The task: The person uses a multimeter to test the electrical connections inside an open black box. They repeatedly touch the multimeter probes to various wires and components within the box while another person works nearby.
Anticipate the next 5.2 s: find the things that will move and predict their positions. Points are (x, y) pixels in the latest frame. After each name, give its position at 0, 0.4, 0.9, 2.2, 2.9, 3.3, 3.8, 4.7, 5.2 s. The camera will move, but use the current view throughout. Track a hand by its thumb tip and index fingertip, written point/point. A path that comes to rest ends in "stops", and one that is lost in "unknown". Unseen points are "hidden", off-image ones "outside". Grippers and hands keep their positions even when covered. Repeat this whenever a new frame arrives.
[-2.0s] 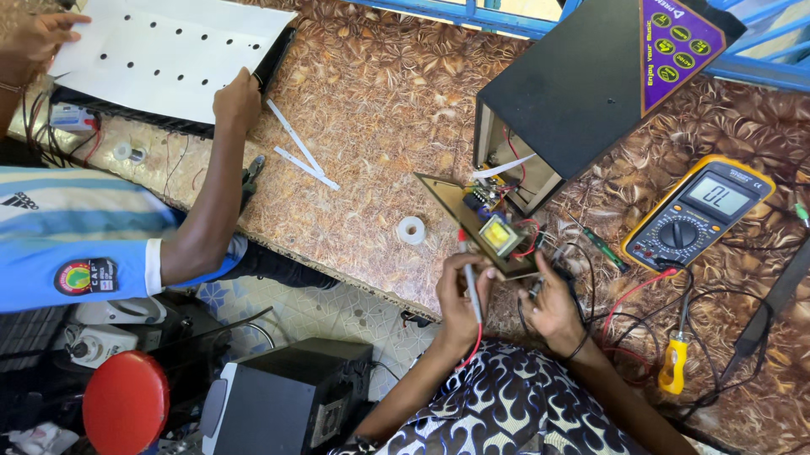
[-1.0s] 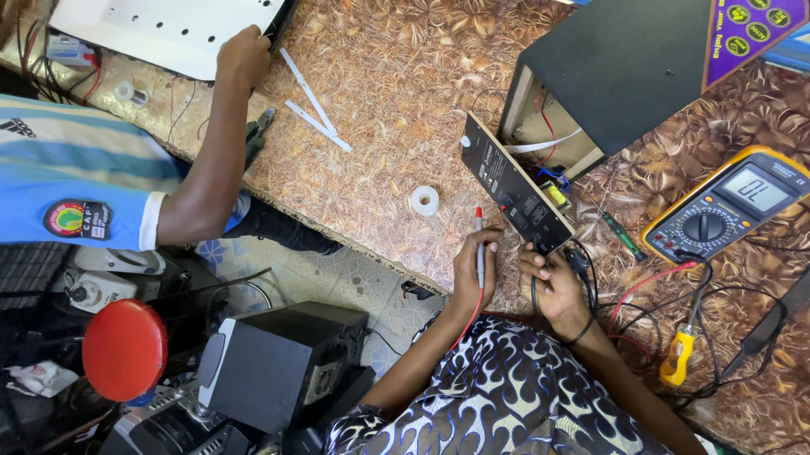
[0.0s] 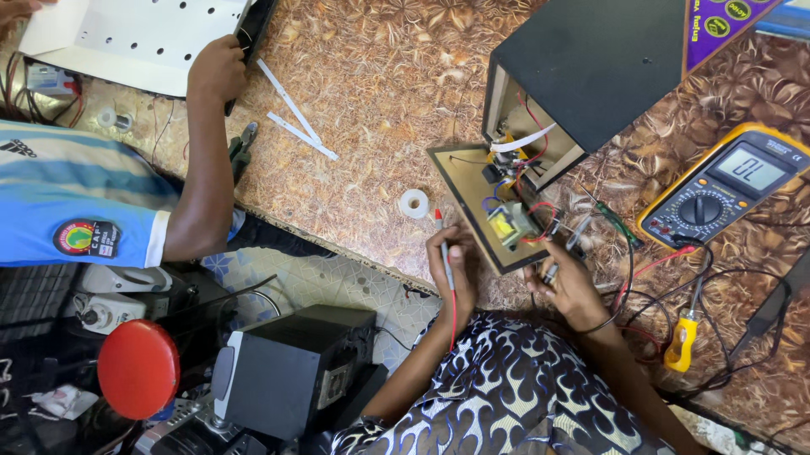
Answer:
speaker back panel with circuit board: (489, 206) (494, 207) (504, 204) (504, 204) (505, 201) (503, 200) (500, 199) (492, 196) (495, 195)
red multimeter probe: (445, 257) (449, 256) (455, 255) (459, 223) (453, 211) stops
black multimeter probe: (566, 250) (580, 241) (578, 267) (554, 271) (564, 267) (557, 268) (576, 275) stops
left hand: (457, 248)/(458, 229) (459, 243)/(461, 228) (469, 241)/(470, 228) (472, 237)/(476, 217) (531, 247)/(510, 215) (528, 245)/(509, 214) (533, 247)/(537, 239) (555, 241)/(547, 231) (555, 239)/(545, 233)
right hand: (545, 234)/(531, 244) (553, 236)/(552, 229) (558, 283)/(555, 262) (567, 293)/(551, 278) (573, 291)/(558, 277) (570, 287)/(559, 273) (568, 238)/(554, 216) (564, 223)/(555, 218) (562, 227)/(548, 225)

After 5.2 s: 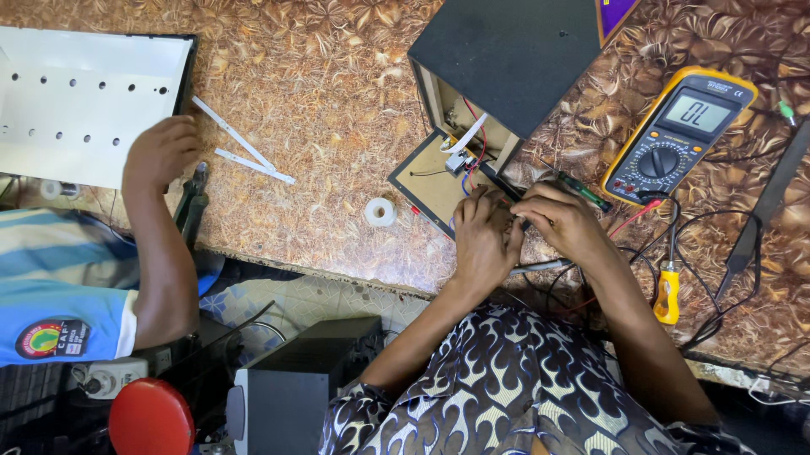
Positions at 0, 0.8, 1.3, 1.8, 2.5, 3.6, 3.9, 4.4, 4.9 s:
left hand: (520, 223)/(510, 218) (522, 212)/(523, 203) (523, 213)/(515, 209) (513, 221)/(518, 211) (516, 218)/(514, 211) (510, 232)/(499, 225) stops
right hand: (523, 210)/(509, 211) (511, 231)/(514, 229) (509, 230)/(515, 235) (507, 233)/(517, 237) (512, 230)/(520, 238) (536, 223)/(515, 221) (524, 226)/(514, 227) (522, 222)/(513, 216) (532, 223)/(517, 220)

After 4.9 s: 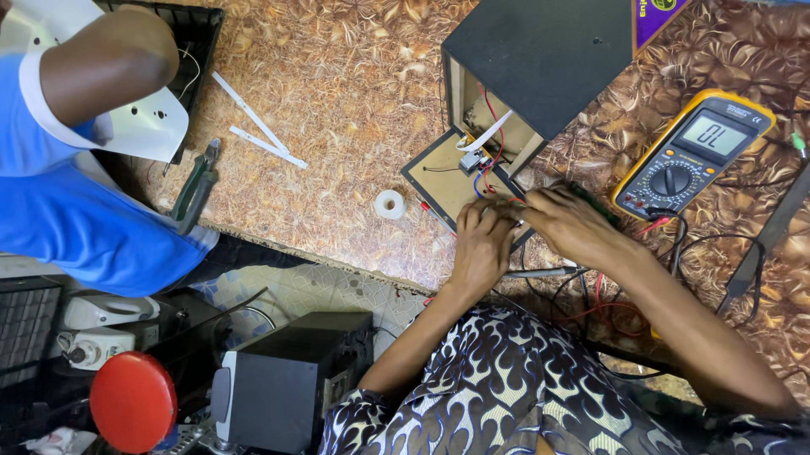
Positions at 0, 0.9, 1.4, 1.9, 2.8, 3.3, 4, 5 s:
red multimeter probe: (427, 209) (427, 209) (427, 209) (427, 209) (427, 209) (427, 209) (427, 209) (426, 230)
black multimeter probe: (539, 272) (539, 272) (539, 272) (539, 272) (539, 272) (539, 272) (539, 272) (605, 272)
left hand: (520, 230)/(512, 227) (524, 231)/(512, 223) (527, 228)/(517, 226) (524, 234)/(517, 228) (519, 249)/(515, 242) (503, 258)/(503, 250) (428, 234)/(442, 235) (433, 252)/(431, 247)
right hand: (541, 228)/(526, 224) (534, 226)/(522, 218) (544, 230)/(526, 228) (541, 229)/(523, 222) (542, 230)/(534, 221) (567, 216)/(560, 206) (565, 212)/(563, 206) (601, 280)/(591, 272)

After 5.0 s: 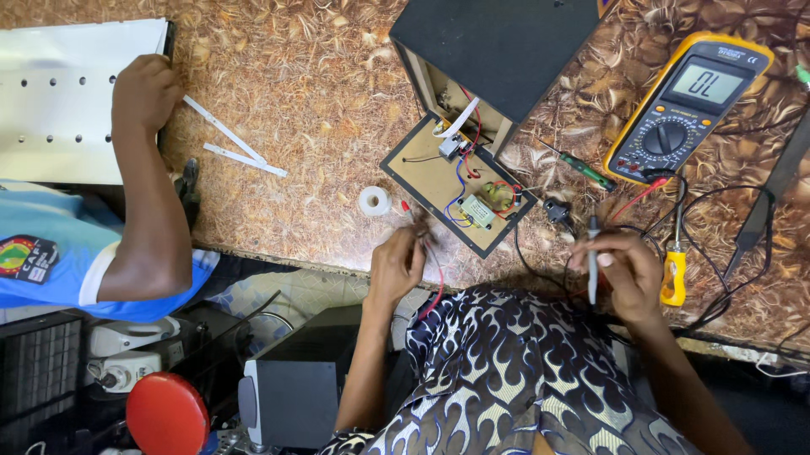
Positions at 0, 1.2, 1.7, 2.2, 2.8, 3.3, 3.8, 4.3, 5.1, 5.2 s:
red multimeter probe: (415, 224) (491, 238) (502, 235) (507, 223) (511, 246) stops
black multimeter probe: (592, 259) (548, 219) (546, 219) (542, 216) (542, 197) (578, 230) (577, 240) (580, 238) (590, 232) (590, 232)
left hand: (424, 245)/(422, 240) (497, 239)/(501, 223) (504, 244)/(516, 224) (510, 234)/(503, 196) (519, 231)/(532, 181) (514, 223)/(522, 185) stops
right hand: (599, 255)/(588, 248) (523, 191)/(521, 206) (520, 190)/(523, 204) (519, 192)/(520, 206) (526, 194)/(528, 207) (583, 226)/(575, 225) (564, 245)/(568, 239) (568, 242)/(571, 239) (578, 229)/(579, 229) (576, 229)/(578, 229)

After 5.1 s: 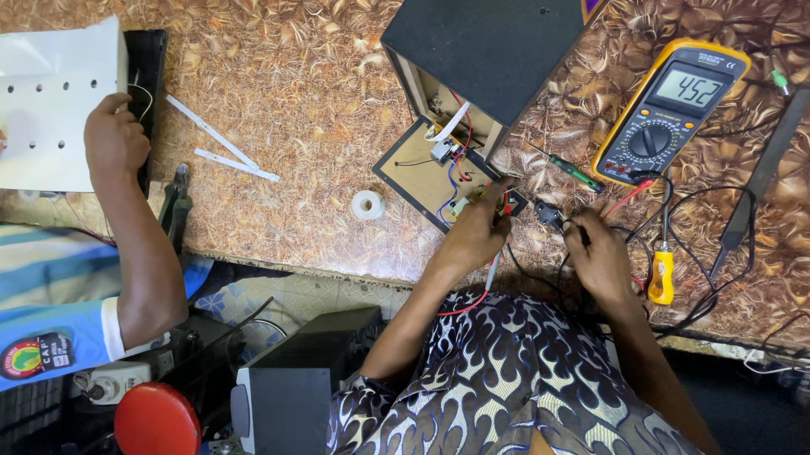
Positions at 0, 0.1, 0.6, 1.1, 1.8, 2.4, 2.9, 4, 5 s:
right hand: (566, 230)/(568, 230) (564, 230)/(566, 230) (565, 232)/(566, 233) (564, 233)/(567, 235) (567, 229)/(568, 232) (576, 232)/(572, 214) (560, 223)/(557, 214) (555, 226)/(554, 219) (548, 232)/(547, 225)

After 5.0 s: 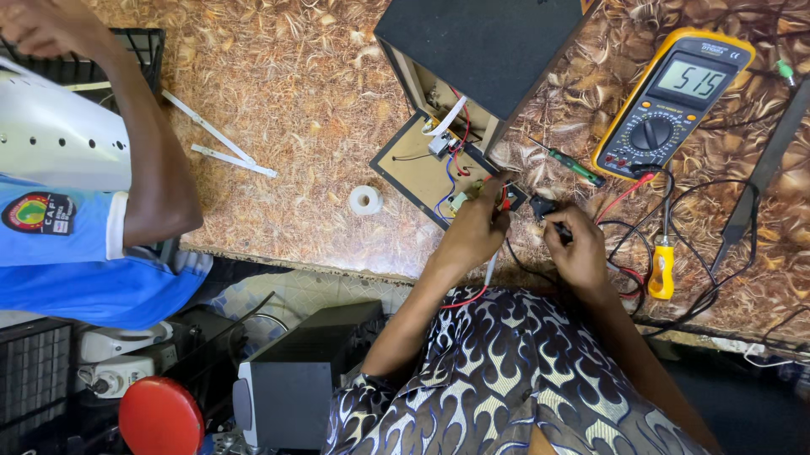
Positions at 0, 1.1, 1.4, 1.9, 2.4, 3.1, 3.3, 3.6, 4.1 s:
left hand: (508, 217)/(512, 181) (508, 218)/(513, 178) (514, 219)/(514, 178) (516, 219)/(511, 181) (515, 218)/(508, 191) (516, 216)/(508, 189) (518, 219)/(510, 193) (515, 220)/(509, 179) (496, 237)/(497, 194)

